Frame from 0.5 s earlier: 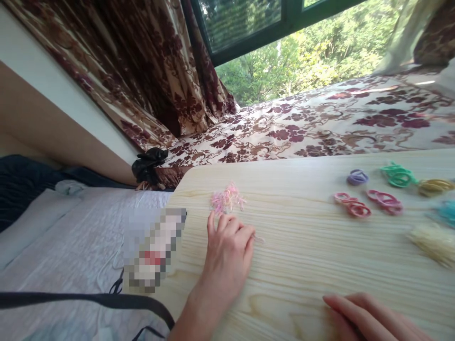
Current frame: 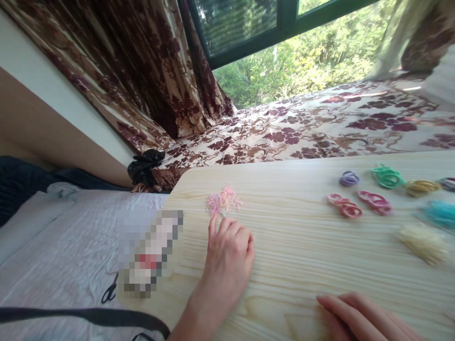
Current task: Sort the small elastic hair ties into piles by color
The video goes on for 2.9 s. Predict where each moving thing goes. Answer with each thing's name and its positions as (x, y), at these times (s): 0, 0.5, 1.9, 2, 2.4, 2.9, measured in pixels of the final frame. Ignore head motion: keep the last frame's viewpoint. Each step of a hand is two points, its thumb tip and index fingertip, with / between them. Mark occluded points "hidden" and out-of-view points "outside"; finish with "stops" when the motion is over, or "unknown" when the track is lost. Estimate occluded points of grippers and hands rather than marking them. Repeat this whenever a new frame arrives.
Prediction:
small pale translucent elastic: hidden hidden (326, 295) (331, 301) (355, 324) outside
left hand: (248, 239)/(254, 249) (295, 292)/(311, 309) (308, 281)/(318, 302) (313, 284)/(324, 309) (337, 307)/(346, 333) (350, 312)/(362, 337)

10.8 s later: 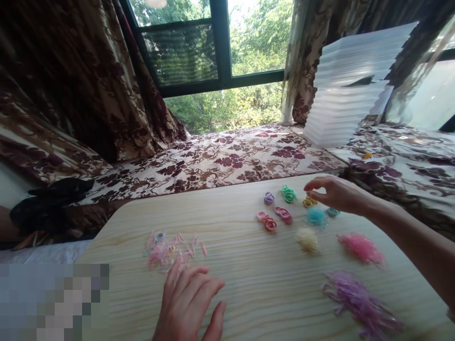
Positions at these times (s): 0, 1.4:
left hand: (211, 294)/(222, 286) (205, 291)/(211, 281)

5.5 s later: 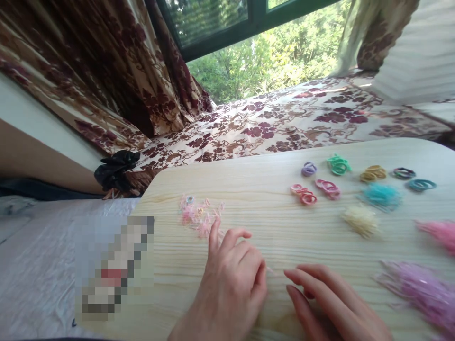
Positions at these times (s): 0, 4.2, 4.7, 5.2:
left hand: (254, 257)/(263, 273) (205, 252)/(213, 256) (207, 247)/(211, 259) (250, 277)/(258, 293)

